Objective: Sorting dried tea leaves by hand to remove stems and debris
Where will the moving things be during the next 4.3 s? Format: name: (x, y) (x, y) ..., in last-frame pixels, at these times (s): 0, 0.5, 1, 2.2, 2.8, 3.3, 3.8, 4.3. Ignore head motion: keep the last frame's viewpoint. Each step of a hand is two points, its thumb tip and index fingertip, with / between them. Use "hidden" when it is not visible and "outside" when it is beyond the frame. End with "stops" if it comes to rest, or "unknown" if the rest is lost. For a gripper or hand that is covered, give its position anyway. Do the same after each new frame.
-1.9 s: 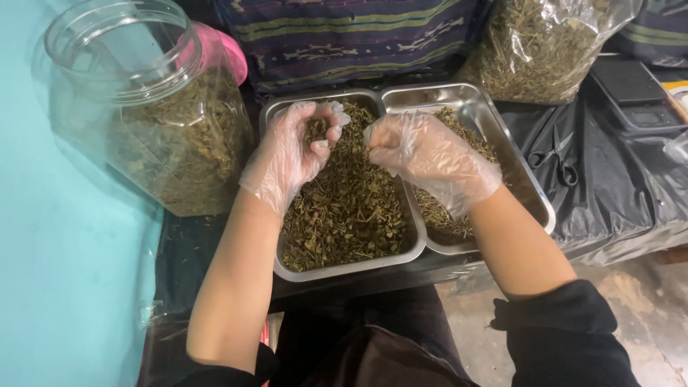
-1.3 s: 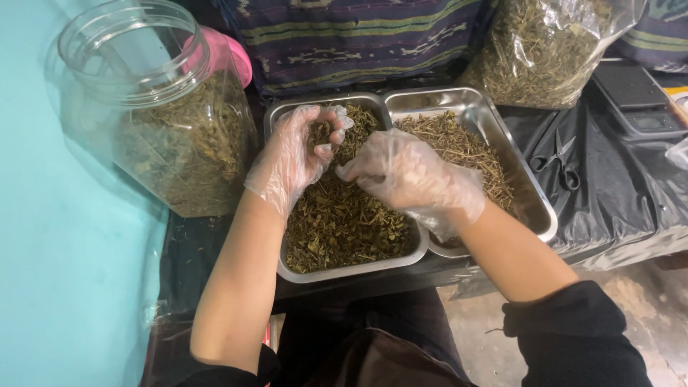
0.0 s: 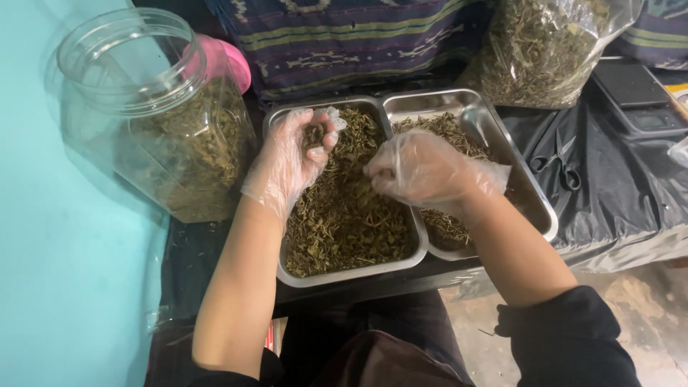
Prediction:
handful of dried tea leaves: (313, 135) (314, 137) (314, 138) (333, 172) (333, 165) (334, 165) (329, 159) (322, 150)
left hand: (312, 112)/(327, 115) (314, 114)/(329, 118) (313, 114)/(327, 117) (358, 152)/(365, 153) (350, 132)/(366, 151) (356, 135)/(372, 146) (350, 139)/(360, 137) (340, 125)/(349, 130)
right hand: (375, 175)/(375, 185) (367, 155)/(357, 158) (376, 137)/(359, 139) (363, 139)/(358, 133) (366, 144)/(361, 138) (370, 147)/(354, 139) (366, 146)/(351, 133) (377, 135)/(367, 137)

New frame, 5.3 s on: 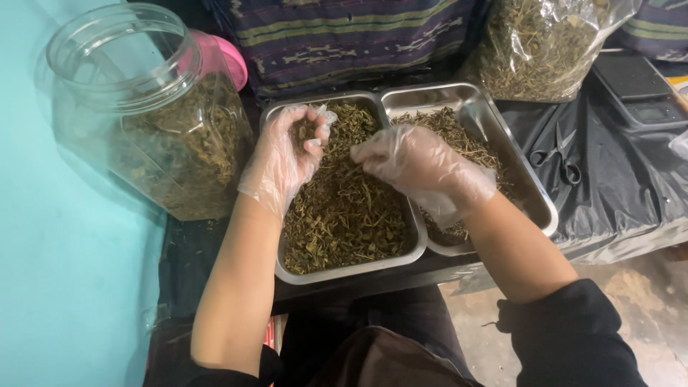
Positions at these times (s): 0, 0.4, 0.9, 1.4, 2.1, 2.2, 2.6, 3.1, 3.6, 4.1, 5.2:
handful of dried tea leaves: (304, 131) (303, 131) (303, 132) (305, 133) (316, 139) (321, 144) (316, 138) (315, 137) (329, 150) (321, 144) (314, 139)
left hand: (306, 108)/(312, 116) (306, 109)/(312, 117) (307, 111)/(313, 117) (308, 108)/(314, 113) (319, 113)/(328, 119) (329, 117)/(340, 124) (319, 111)/(333, 117) (315, 110)/(329, 117) (338, 118)/(357, 133) (327, 114)/(344, 124) (322, 113)/(336, 121)
right hand: (364, 167)/(355, 167) (382, 155)/(367, 149) (378, 151)/(366, 158) (399, 141)/(396, 129) (371, 145)/(368, 151) (365, 145)/(363, 145) (370, 142)/(365, 147) (375, 140)/(368, 145) (371, 140)/(364, 139) (371, 146)/(368, 154) (410, 123)/(411, 127)

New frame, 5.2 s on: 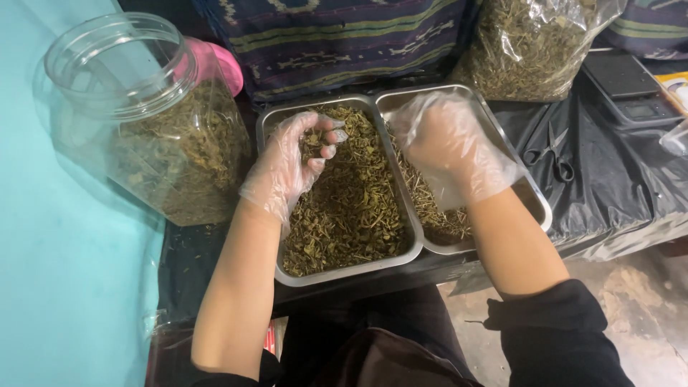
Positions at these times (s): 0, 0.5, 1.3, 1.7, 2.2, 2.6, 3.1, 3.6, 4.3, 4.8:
handful of dried tea leaves: (311, 143) (311, 143) (313, 143) (312, 144) (310, 144) (311, 143) (312, 144) (311, 143) (299, 136) (300, 137)
left hand: (318, 117)/(332, 124) (319, 117)/(332, 124) (320, 119)/(333, 124) (320, 119)/(333, 126) (318, 118)/(332, 124) (318, 117)/(332, 123) (320, 118)/(333, 125) (319, 117)/(331, 123) (304, 112)/(314, 117) (305, 111)/(313, 117)
right hand: (405, 125)/(406, 129) (375, 161)/(353, 162) (373, 145)/(357, 144) (366, 143)/(370, 147) (389, 144)/(382, 146) (367, 145)/(357, 149) (414, 124)/(407, 110) (368, 154)/(365, 161) (359, 171)/(359, 166) (365, 145)/(349, 140)

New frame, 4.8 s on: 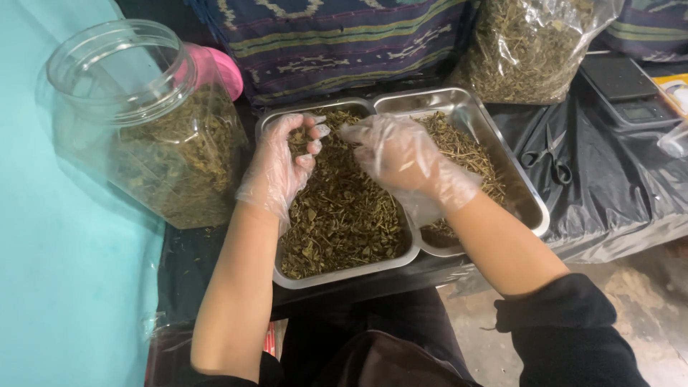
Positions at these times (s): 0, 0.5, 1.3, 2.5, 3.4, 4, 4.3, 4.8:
handful of dried tea leaves: (298, 141) (298, 141) (316, 156) (316, 155) (288, 136) stops
left hand: (303, 115)/(311, 121) (304, 116)/(312, 122) (325, 127)/(338, 140) (326, 126)/(339, 140) (295, 114)/(302, 116) (299, 115)/(303, 119) stops
right hand: (362, 149)/(347, 143) (366, 147)/(348, 152) (352, 135)/(347, 134) (345, 132)/(349, 139) (357, 166)/(347, 162) (348, 176)/(343, 179) (350, 165)/(344, 173) (340, 154)/(340, 160)

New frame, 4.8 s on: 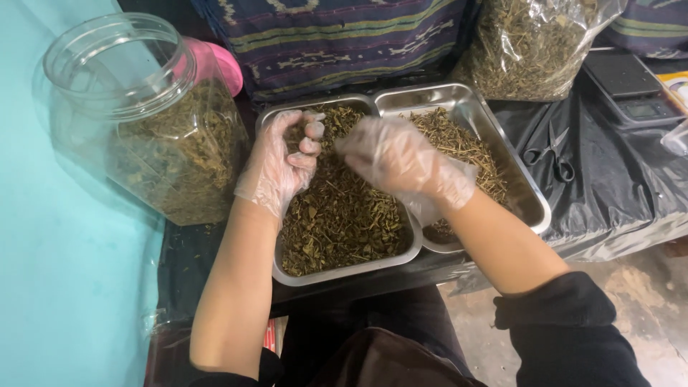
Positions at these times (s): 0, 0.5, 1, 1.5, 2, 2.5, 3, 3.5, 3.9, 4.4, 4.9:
handful of dried tea leaves: (295, 135) (316, 152) (295, 137) (310, 144) (310, 149) (297, 139) (295, 138) (296, 138) (295, 137) (300, 141) (304, 143)
left hand: (303, 111)/(309, 116) (327, 114)/(340, 134) (304, 107)/(305, 122) (317, 115)/(324, 129) (321, 114)/(332, 129) (302, 108)/(311, 121) (301, 109)/(311, 120) (300, 108)/(309, 119) (301, 106)/(310, 118) (307, 112)/(317, 124) (310, 114)/(322, 126)
right hand: (343, 152)/(342, 158) (343, 154)/(322, 144) (337, 186)/(330, 173) (355, 125)/(363, 139) (337, 160)/(341, 158) (316, 256)/(291, 227) (335, 163)/(328, 159) (313, 227)/(299, 223) (323, 184)/(320, 187) (374, 160)/(356, 162) (372, 159)/(363, 160)

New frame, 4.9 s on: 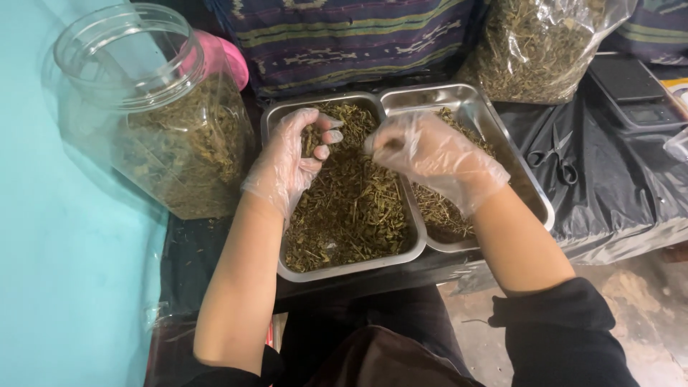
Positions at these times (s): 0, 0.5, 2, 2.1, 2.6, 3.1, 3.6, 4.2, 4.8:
handful of dried tea leaves: (311, 140) (326, 161) (320, 146) (325, 151) (313, 139) (311, 139) (326, 155) (309, 139) (313, 139)
left hand: (318, 111)/(329, 123) (341, 108)/(364, 138) (332, 116)/(344, 134) (339, 120)/(352, 139) (319, 111)/(332, 123) (316, 112)/(330, 123) (339, 124)/(354, 143) (318, 111)/(328, 125) (321, 112)/(332, 125)
right hand: (378, 156)/(370, 157) (339, 149)/(335, 150) (375, 121)/(368, 119) (355, 127)/(355, 130) (367, 140)/(350, 150) (372, 127)/(369, 137) (356, 132)/(353, 131) (365, 161)/(351, 166) (362, 161)/(340, 168)

